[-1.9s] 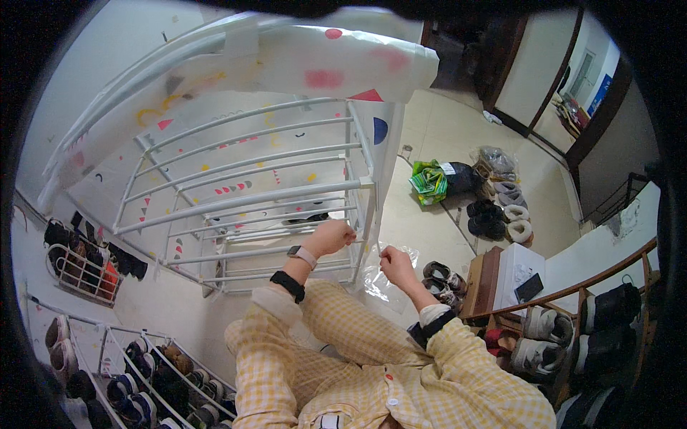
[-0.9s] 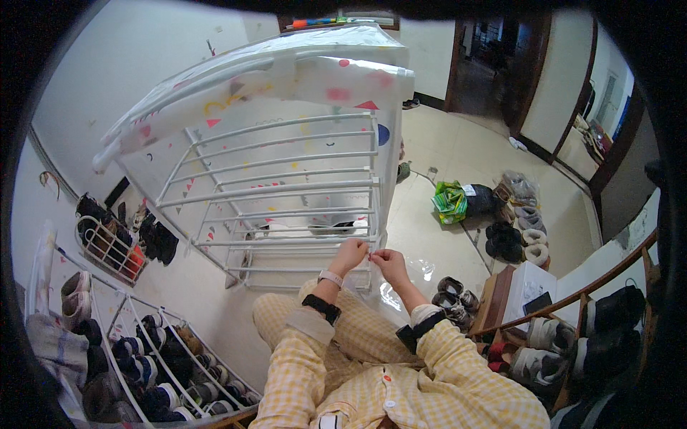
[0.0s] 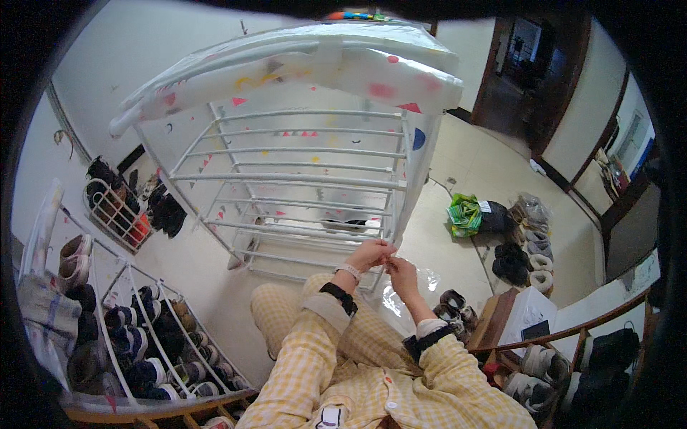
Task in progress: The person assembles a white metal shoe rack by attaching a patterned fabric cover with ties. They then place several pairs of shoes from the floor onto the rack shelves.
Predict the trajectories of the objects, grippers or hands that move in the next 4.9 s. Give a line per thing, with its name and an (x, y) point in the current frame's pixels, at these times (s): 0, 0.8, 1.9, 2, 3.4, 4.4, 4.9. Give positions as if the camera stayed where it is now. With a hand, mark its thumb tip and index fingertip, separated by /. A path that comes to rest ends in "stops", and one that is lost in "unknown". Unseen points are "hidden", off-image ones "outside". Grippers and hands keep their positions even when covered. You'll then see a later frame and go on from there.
left hand: (396, 247)/(395, 250) (390, 239)/(392, 249) (381, 231)/(377, 238) (380, 230)/(376, 238) (391, 247)/(393, 244) (393, 245)/(394, 245) (381, 243)/(381, 240)
right hand: (389, 263)/(386, 261) (395, 239)/(398, 241) (409, 249)/(410, 250) (411, 248)/(411, 249) (390, 247)/(389, 248) (396, 246)/(393, 249) (405, 245)/(405, 247)

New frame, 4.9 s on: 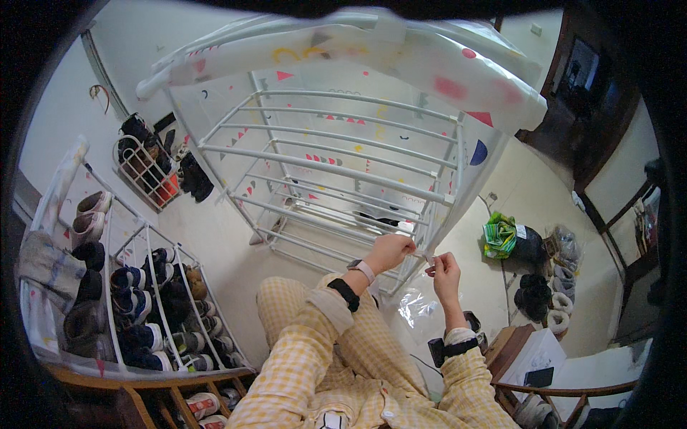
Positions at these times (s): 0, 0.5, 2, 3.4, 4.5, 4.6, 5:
white metal shoe rack: (338, 180) (330, 178) (328, 145) (343, 185) (352, 183) (350, 182) (346, 185)
patterned fabric cover with ties: (349, 77) (344, 78) (318, 70) (350, 146) (355, 143) stops
left hand: (410, 252)/(411, 248) (222, 177)/(199, 165) (244, 205)/(239, 197) (391, 237)/(391, 234) (402, 243)/(400, 243) (399, 244)/(396, 244) (399, 238)/(395, 241)
right hand: (435, 259)/(435, 261) (436, 238)/(440, 237) (443, 219)/(445, 217) (402, 236)/(400, 238) (406, 222)/(406, 221) (406, 221)/(406, 221) (415, 222)/(415, 222)

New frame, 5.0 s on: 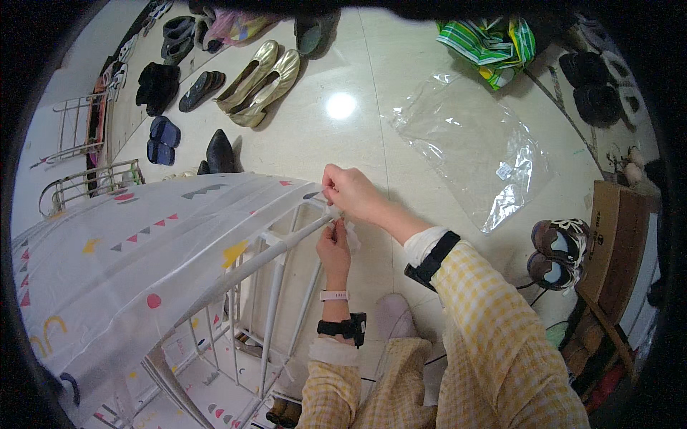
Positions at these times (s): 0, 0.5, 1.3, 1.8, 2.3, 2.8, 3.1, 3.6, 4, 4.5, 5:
white metal shoe rack: (209, 300) (211, 302) (215, 305) (209, 308) (171, 343) (146, 385) (147, 389) (142, 393) (180, 366) stops
patterned fabric cover with ties: (145, 252) (148, 251) (153, 260) (156, 265) (122, 286) (98, 307) (97, 303) (97, 302) (97, 307) (137, 300) (151, 291)
left hand: (340, 222)/(342, 223) (339, 223)/(340, 223) (347, 233)/(345, 234) (359, 231)/(352, 221) (354, 235)/(347, 227) (347, 242)/(341, 237) (346, 244)/(340, 241) (347, 241)/(342, 238) (353, 232)/(351, 232) (356, 234)/(356, 231) (356, 230)/(360, 224)
right hand: (327, 188)/(329, 187) (330, 183)/(332, 181) (337, 221)/(339, 216) (324, 243)/(321, 232) (314, 248)/(314, 242) (319, 255)/(316, 249) (320, 259)/(317, 253) (271, 285)/(275, 266) (262, 321)/(241, 315) (350, 238)/(348, 229) (348, 221)/(348, 223)

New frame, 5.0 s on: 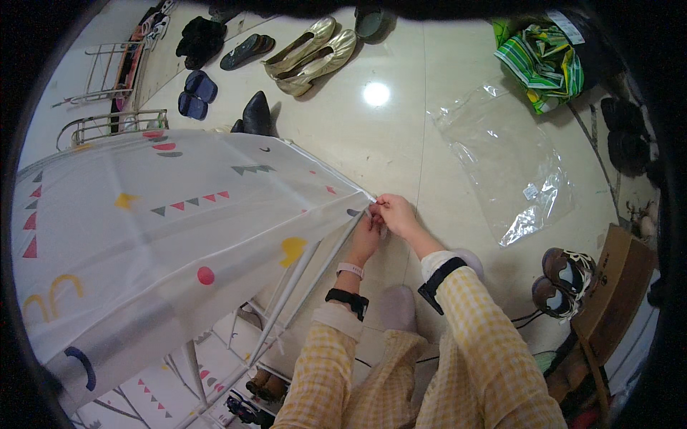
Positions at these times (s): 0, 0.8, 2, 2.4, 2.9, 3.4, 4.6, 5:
left hand: (379, 218)/(383, 212) (375, 212)/(372, 209) (380, 206)/(379, 203) (377, 208)/(381, 207) (371, 206)/(373, 207) (373, 207)/(376, 209) (367, 206)/(369, 211) (364, 208)/(360, 207)
right hand: (373, 207)/(372, 209) (381, 205)/(377, 213) (390, 207)/(391, 209) (378, 202)/(379, 204) (379, 201)/(377, 200) (401, 192)/(404, 187) (383, 197)/(388, 199) (386, 190)/(392, 193)

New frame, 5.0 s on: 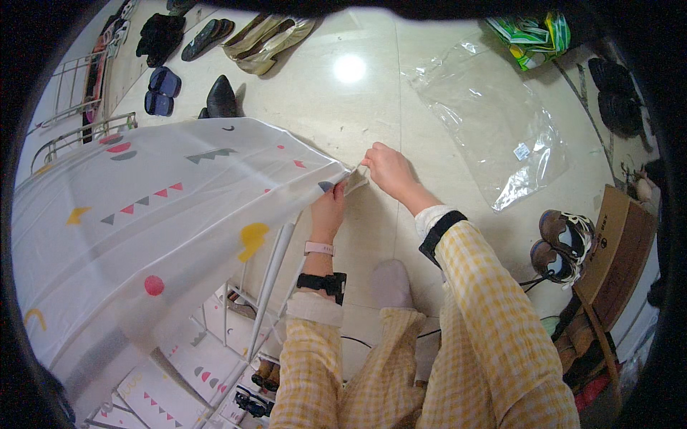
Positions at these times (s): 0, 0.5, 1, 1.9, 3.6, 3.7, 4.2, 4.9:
white metal shoe rack: (177, 302) (177, 302) (177, 302) (177, 302) (177, 302) (177, 302) (177, 302) (109, 355)
patterned fabric cover with ties: (145, 238) (147, 234) (144, 235) (144, 239) (146, 237) (145, 236) (35, 323) (38, 326)
left hand: (343, 182)/(340, 182) (344, 184)/(351, 188) (343, 186)/(346, 186) (350, 189)/(352, 179) (346, 199)/(337, 192) (354, 206)/(343, 197) (307, 340)/(303, 327) outside
right hand: (365, 161)/(372, 163) (373, 169)/(370, 171) (357, 163)/(351, 168) (359, 189)/(361, 194) (366, 166)/(371, 165) (376, 168)/(379, 165) (458, 192)/(459, 182) unknown

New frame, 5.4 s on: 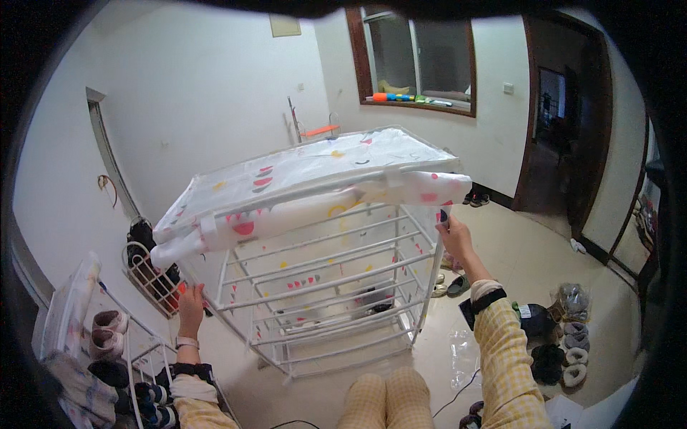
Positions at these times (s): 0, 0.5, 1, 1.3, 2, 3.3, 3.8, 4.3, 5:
white metal shoe rack: (327, 273) (323, 291) (297, 294) (292, 291) (271, 300) (285, 292) (287, 291) (292, 281) (295, 274)
patterned fabric cover with ties: (311, 198) (300, 212) (298, 266) (296, 246) (282, 252) (280, 255) (283, 253) (288, 245) (293, 237)
left hand: (200, 288)/(200, 292) (196, 288)/(197, 296) (258, 309)/(256, 310) (404, 317)/(408, 317) (433, 165)/(408, 149) (412, 174)/(393, 165) (413, 173)/(392, 163) (435, 186)/(404, 174) (435, 181)/(419, 170)
right hand: (439, 225)/(446, 224) (445, 231)/(447, 227) (434, 293)/(424, 291) (437, 199)/(433, 213) (402, 235)/(407, 231) (371, 159)/(377, 181) (372, 153)/(380, 176) (373, 149)/(378, 172) (372, 153)/(385, 163)

